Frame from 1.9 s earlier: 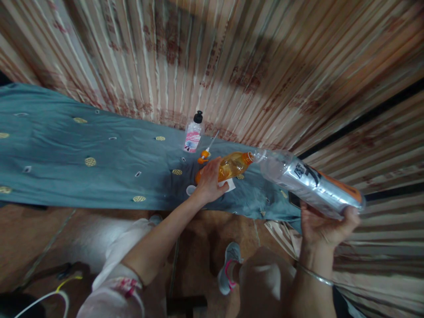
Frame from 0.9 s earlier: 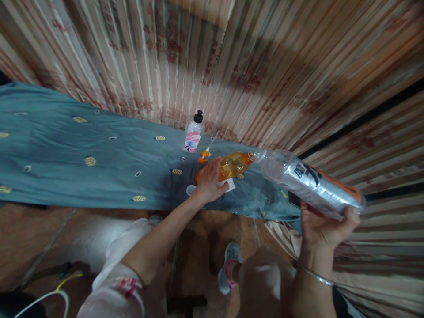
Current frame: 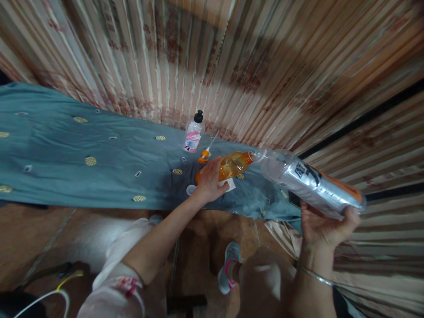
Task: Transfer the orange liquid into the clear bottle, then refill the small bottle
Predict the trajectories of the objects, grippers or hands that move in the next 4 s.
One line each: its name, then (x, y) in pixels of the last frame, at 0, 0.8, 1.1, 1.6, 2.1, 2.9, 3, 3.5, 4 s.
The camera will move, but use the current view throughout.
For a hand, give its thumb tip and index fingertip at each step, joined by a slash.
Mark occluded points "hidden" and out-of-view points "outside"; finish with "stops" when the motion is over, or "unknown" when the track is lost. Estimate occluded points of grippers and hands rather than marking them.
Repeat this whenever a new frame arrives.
large clear bottle with silver and orange label: (308, 183) (308, 182) (308, 182) (308, 182) (309, 182) (309, 182) (309, 182) (307, 181) (296, 178)
right hand: (348, 208)/(337, 190) (348, 207)/(339, 191) (347, 206)/(340, 190) (348, 207)/(338, 188) (348, 207)/(338, 188) (349, 206)/(339, 191) (349, 206)/(340, 191) (347, 205)/(337, 189) (335, 201)/(327, 186)

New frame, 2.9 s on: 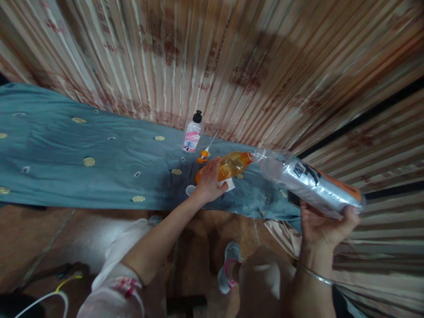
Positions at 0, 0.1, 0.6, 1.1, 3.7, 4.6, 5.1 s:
small orange translucent bottle: (227, 167) (227, 167) (226, 166) (225, 164) hidden (212, 161) (212, 161)
large clear bottle with silver and orange label: (307, 182) (307, 182) (305, 181) (294, 177) (251, 162) (197, 166) (151, 166)
right hand: (347, 206)/(338, 190) (347, 206)/(339, 190) (345, 204)/(336, 188) (334, 200)/(325, 186) (270, 182)/(253, 177) (223, 188)/(207, 184) (182, 185)/(166, 186)

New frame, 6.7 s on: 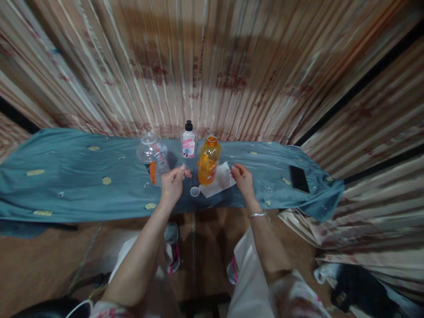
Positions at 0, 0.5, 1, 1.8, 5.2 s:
small orange translucent bottle: (209, 161) (208, 158) (207, 157) (204, 156) (196, 149)
white paper tissue: (219, 180) (216, 182) (216, 180) (220, 171) (222, 176)
left hand: (183, 165)/(188, 175) (217, 173)/(198, 153) (217, 169)/(205, 159) (216, 167)/(202, 157) (208, 163)/(193, 152)
right hand: (231, 167)/(232, 166) (220, 179)/(230, 170) (219, 179)/(221, 176) (220, 166)/(212, 165) (218, 176)/(218, 174)

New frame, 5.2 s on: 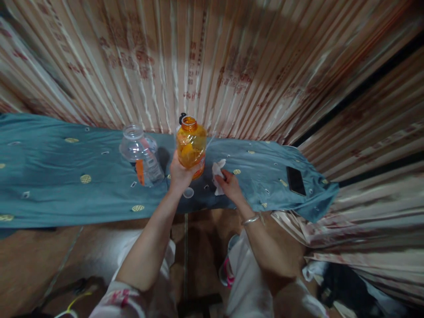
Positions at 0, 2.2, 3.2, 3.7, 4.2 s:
small orange translucent bottle: (191, 147) (206, 157) (215, 160) stops
orange pump cap with tube: hidden (275, 115) (250, 114) (232, 131) (229, 134)
white paper tissue: (219, 177) (218, 187) stops
left hand: (204, 162)/(187, 149) (212, 173)/(202, 160) (217, 177)/(208, 160) (218, 176)/(209, 160) unknown
right hand: (214, 176)/(213, 174) (261, 120)/(264, 115) (238, 129)/(239, 126) (222, 146)/(224, 142) (217, 146)/(222, 141)

